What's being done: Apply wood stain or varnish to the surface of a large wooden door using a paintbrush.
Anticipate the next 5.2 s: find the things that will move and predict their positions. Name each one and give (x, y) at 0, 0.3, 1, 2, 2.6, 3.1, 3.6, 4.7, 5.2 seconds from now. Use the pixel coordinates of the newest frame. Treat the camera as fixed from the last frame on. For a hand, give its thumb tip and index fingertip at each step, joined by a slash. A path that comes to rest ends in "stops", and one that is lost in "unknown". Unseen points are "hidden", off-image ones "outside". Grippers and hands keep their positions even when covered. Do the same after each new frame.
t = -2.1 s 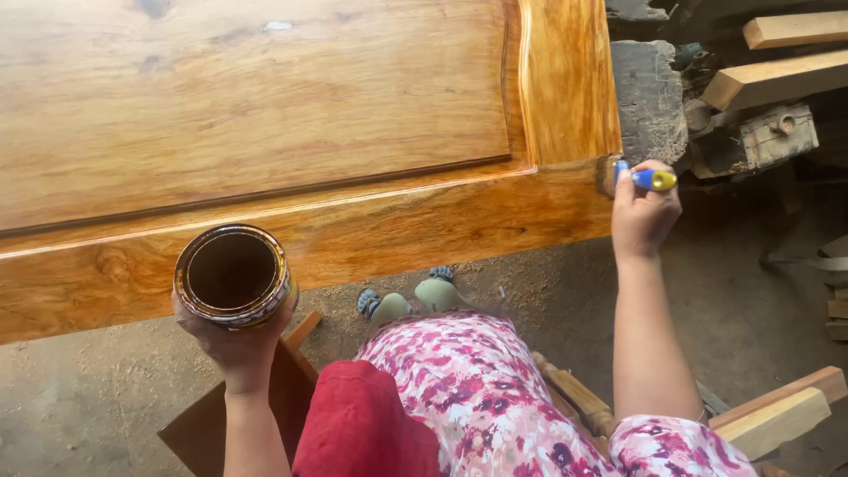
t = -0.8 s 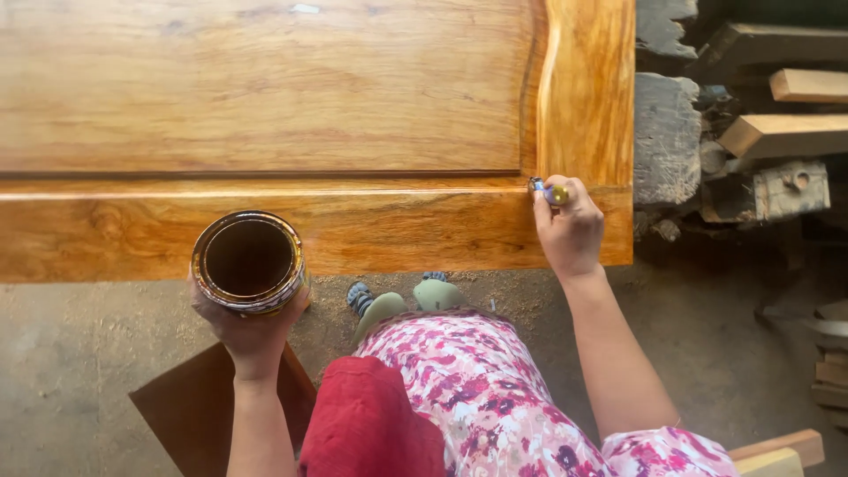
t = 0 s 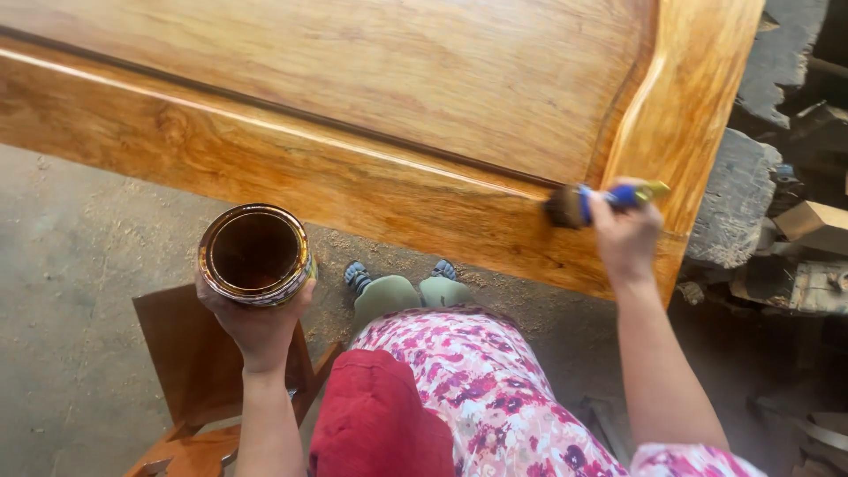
open green and yellow varnish can: (257, 257) (176, 251) (12, 210) outside outside outside outside (149, 154) (234, 153)
paintbrush with blue and yellow handle: (603, 200) (440, 195) (455, 192) (228, 215) (300, 182) (258, 167) (249, 188) (560, 278) (747, 317)
left hand: (315, 281)/(206, 261) (239, 278)/(118, 256) (83, 253)/outside (23, 232)/outside outside (17, 210)/outside (24, 210)/outside (209, 196)/(91, 133) unknown
right hand: (596, 195)/(605, 193) (434, 198)/(435, 194) (459, 187)/(464, 188) (220, 218)/(223, 217) (294, 173)/(301, 174) (251, 163)/(259, 162) (243, 185)/(255, 186) (564, 275)/(573, 279) (751, 311)/(767, 317)

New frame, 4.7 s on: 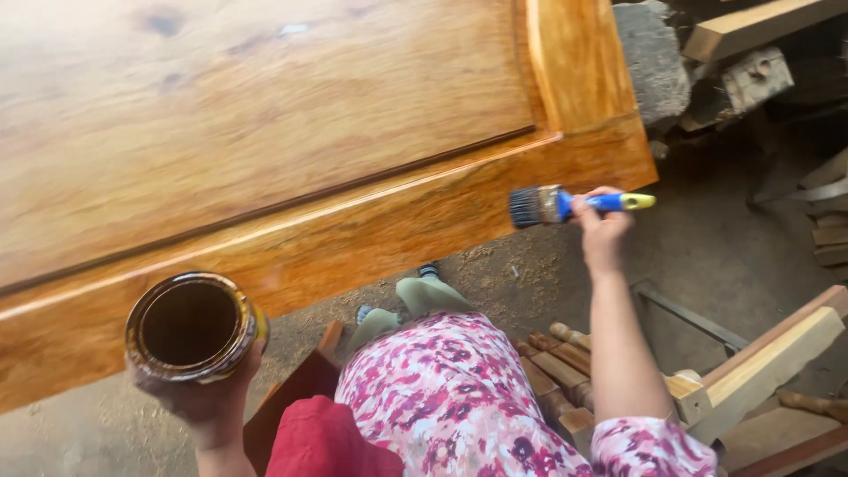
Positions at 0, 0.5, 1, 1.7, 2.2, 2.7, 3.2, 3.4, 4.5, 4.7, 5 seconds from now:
open green and yellow varnish can: (196, 329) (264, 279) (322, 236) (340, 231) (351, 224) (373, 191) (341, 199) (339, 197) (368, 151) (370, 149) (359, 152)
paintbrush with blue and yellow handle: (578, 204) (727, 141) (722, 124) (748, 63) (749, 14) (489, 92) (484, 80) (612, 41) outside (600, 42) outside
right hand: (580, 200)/(588, 198) (728, 134)/(742, 131) (726, 118)/(740, 113) (732, 59)/(745, 52) (736, 14)/(751, 7) (510, 65)/(505, 61) (496, 73)/(496, 65) (615, 33)/(620, 31) outside (601, 26)/(606, 26) outside

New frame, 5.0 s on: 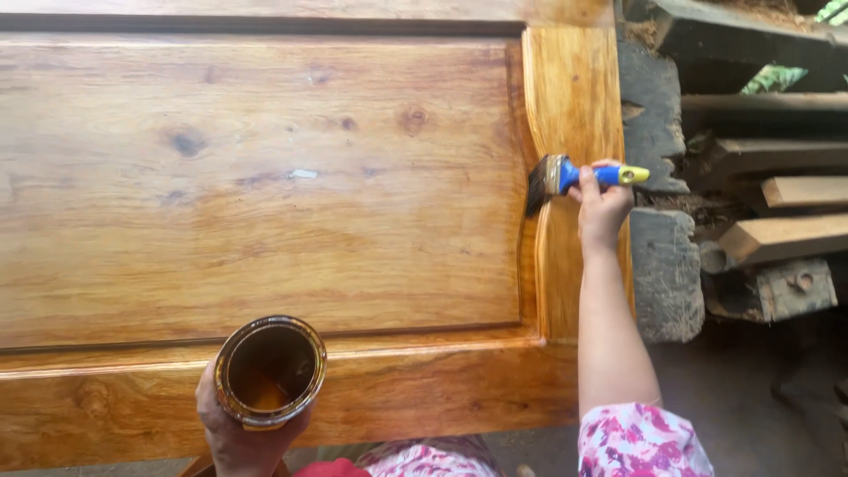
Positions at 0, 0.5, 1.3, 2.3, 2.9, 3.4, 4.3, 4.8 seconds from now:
open green and yellow varnish can: (270, 374) (237, 396) (223, 401) (152, 380) (137, 352) (132, 340) (155, 338) (109, 332)
paintbrush with blue and yellow handle: (582, 179) (552, 53) (535, 252) (148, 383) (133, 350) (132, 354) (151, 360) (341, 323)
left hand: (309, 396)/(241, 352) (283, 370)/(184, 369) (271, 419)/(158, 400) (186, 404)/(85, 359) (170, 376)/(71, 332) (171, 366)/(65, 318) (190, 367)/(104, 319) (158, 361)/(36, 321)
right hand: (583, 168)/(589, 167) (553, 40)/(558, 40) (533, 250)/(540, 246) (146, 385)/(149, 372) (121, 358)/(131, 345) (128, 351)/(144, 341) (142, 354)/(159, 353) (361, 322)/(369, 317)

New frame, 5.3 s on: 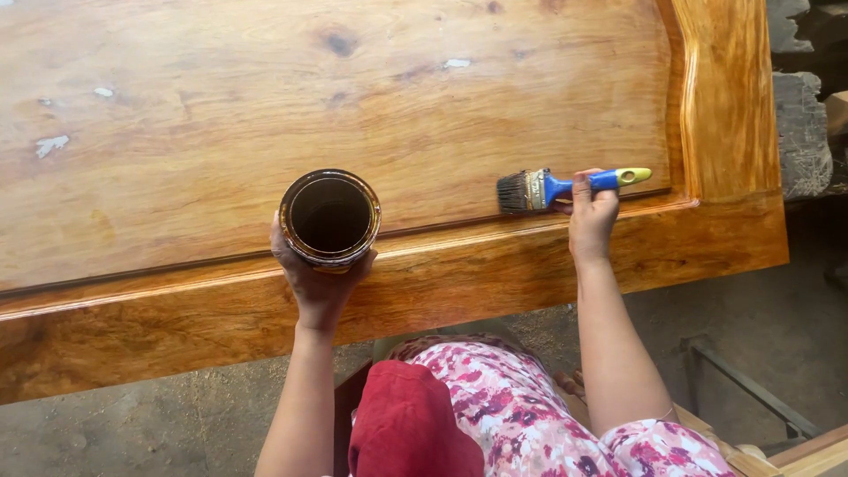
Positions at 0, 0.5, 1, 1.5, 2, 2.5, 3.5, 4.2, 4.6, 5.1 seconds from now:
open green and yellow varnish can: (330, 221) (382, 211) (333, 211) (298, 201) (299, 202) (302, 199) (308, 196) stops
paintbrush with blue and yellow handle: (570, 187) (655, 185) (582, 188) (538, 181) (560, 156) (624, 147) (526, 123) (709, 73) (678, 83) (710, 116)
left hand: (373, 249)/(283, 215) (423, 236)/(346, 204) (377, 230)/(289, 215) (342, 218)/(252, 207) (345, 219)/(263, 196) (348, 219)/(273, 192) (354, 215)/(292, 185) (355, 215)/(297, 184) stops
right hand: (583, 174)/(581, 176) (655, 178)/(668, 180) (572, 194)/(581, 191) (542, 176)/(546, 181) (549, 159)/(555, 157) (625, 142)/(634, 144) (520, 127)/(527, 121) (692, 78)/(703, 72) (668, 80)/(676, 79) (701, 121)/(712, 116)

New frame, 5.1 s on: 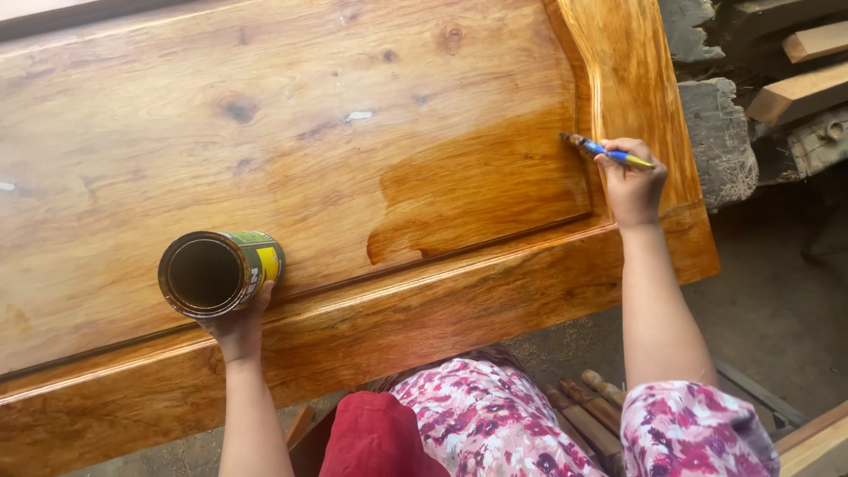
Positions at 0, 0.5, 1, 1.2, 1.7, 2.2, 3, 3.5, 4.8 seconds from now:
open green and yellow varnish can: (221, 270) (220, 266) (219, 265) (221, 263) (223, 259) (222, 258) (231, 255) (233, 254) (239, 235)
paintbrush with blue and yellow handle: (604, 151) (621, 193) (627, 234) (562, 252) (496, 272) (406, 267) (420, 265) (367, 226) (665, 117)
left hand: (273, 281)/(205, 261) (273, 280)/(204, 261) (268, 282)/(193, 266) (267, 280)/(184, 269) (270, 280)/(184, 267) (263, 282)/(170, 273) (265, 283)/(162, 278) (269, 283)/(168, 275) (294, 244)/(223, 220)
right hand: (597, 156)/(606, 151) (611, 197)/(617, 194) (620, 227)/(632, 228) (564, 244)/(576, 246) (493, 260)/(503, 267) (407, 267)/(412, 266) (417, 264)/(421, 263) (365, 225)/(368, 223) (657, 109)/(670, 106)

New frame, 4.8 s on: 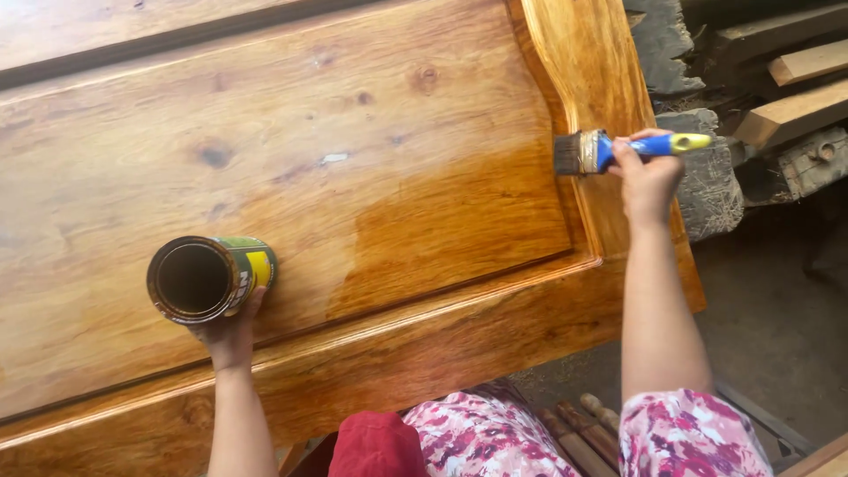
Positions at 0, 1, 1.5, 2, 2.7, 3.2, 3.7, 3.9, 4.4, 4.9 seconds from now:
open green and yellow varnish can: (213, 276) (217, 274) (217, 274) (217, 274) (217, 274) (220, 286) (246, 239) (259, 195) (242, 171) (239, 165)
paintbrush with blue and yellow handle: (625, 150) (607, 26) (577, 11) outside (581, 100) (354, 220) (498, 151) (396, 161) (197, 166) (187, 177)
left hand: (263, 287)/(190, 267) (564, 281)/(554, 250) unknown
right hand: (617, 141)/(629, 139) (601, 14)/(611, 12) (566, 8)/outside outside (571, 103)/(579, 94) (355, 211)/(362, 208) (483, 149)/(486, 148) (390, 156)/(397, 152) (190, 179)/(188, 160) (182, 191)/(174, 181)

